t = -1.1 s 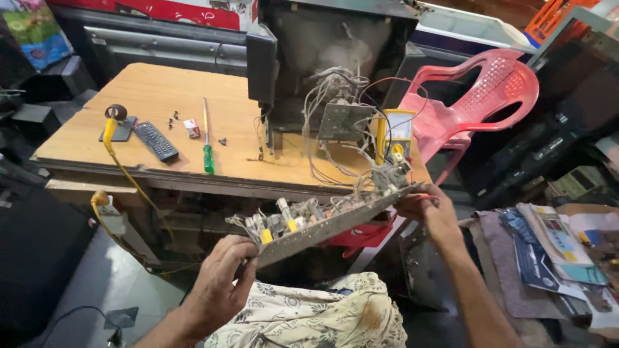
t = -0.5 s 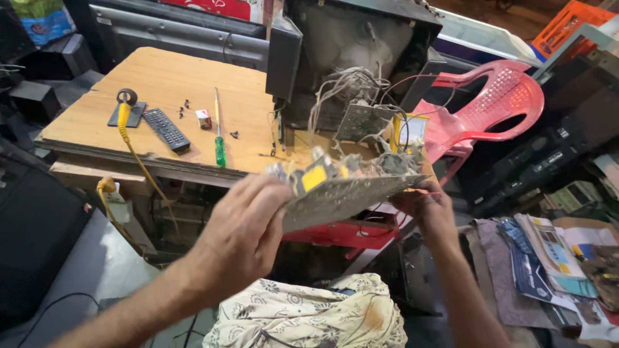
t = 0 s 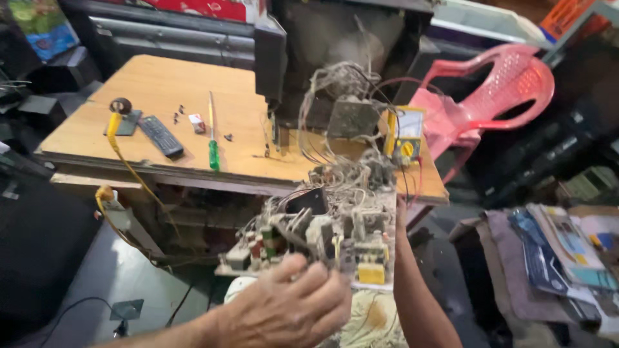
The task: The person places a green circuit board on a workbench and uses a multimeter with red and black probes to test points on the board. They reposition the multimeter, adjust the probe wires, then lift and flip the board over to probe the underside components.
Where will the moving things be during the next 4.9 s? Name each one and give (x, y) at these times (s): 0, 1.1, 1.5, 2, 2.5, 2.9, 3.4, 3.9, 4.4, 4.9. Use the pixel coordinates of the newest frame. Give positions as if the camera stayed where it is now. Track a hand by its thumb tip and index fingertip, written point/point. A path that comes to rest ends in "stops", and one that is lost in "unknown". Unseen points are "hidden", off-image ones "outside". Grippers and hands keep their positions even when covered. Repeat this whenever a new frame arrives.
dusty circuit board: (329, 227) (321, 224) (315, 224) (315, 224) (319, 224) (321, 223) (324, 220) (327, 220) stops
red and black multimeter probes: hidden (395, 171) (388, 189) (392, 191) (398, 222) (386, 240) (388, 236) stops
left hand: (328, 316)/(344, 290) (311, 317)/(320, 299) (299, 320)/(312, 298) (303, 319)/(317, 300) (318, 318)/(326, 300) (316, 315)/(323, 300) (257, 248)/(259, 240) (276, 233)/(273, 229) (277, 231)/(272, 231) (267, 220)/(276, 218)
right hand: (390, 192)/(372, 188) (388, 174)/(372, 168) (384, 191)/(383, 181) (388, 185)/(383, 187) (399, 214)/(393, 220) (381, 239)/(379, 239) (384, 234)/(379, 232) stops

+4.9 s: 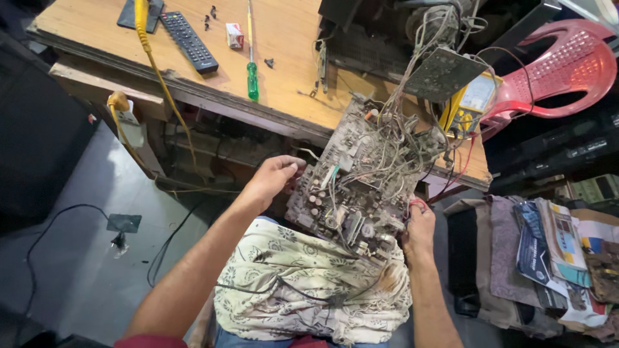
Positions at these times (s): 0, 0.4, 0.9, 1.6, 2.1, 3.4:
dusty circuit board: (361, 179) (364, 183) (363, 176) (366, 163) (365, 163) (377, 155)
red and black multimeter probes: (417, 205) (421, 205) (419, 198) (416, 168) (415, 167) (440, 181)
left hand: (296, 166)/(304, 166) (304, 171)/(311, 174) (303, 168)/(309, 171) (312, 168)/(319, 168) (314, 170)/(319, 168) (324, 175)/(324, 165)
right hand: (412, 201)/(407, 200) (416, 198)/(406, 196) (413, 192)/(407, 189) (413, 166)/(409, 167) (412, 165)/(411, 164) (426, 176)/(437, 173)

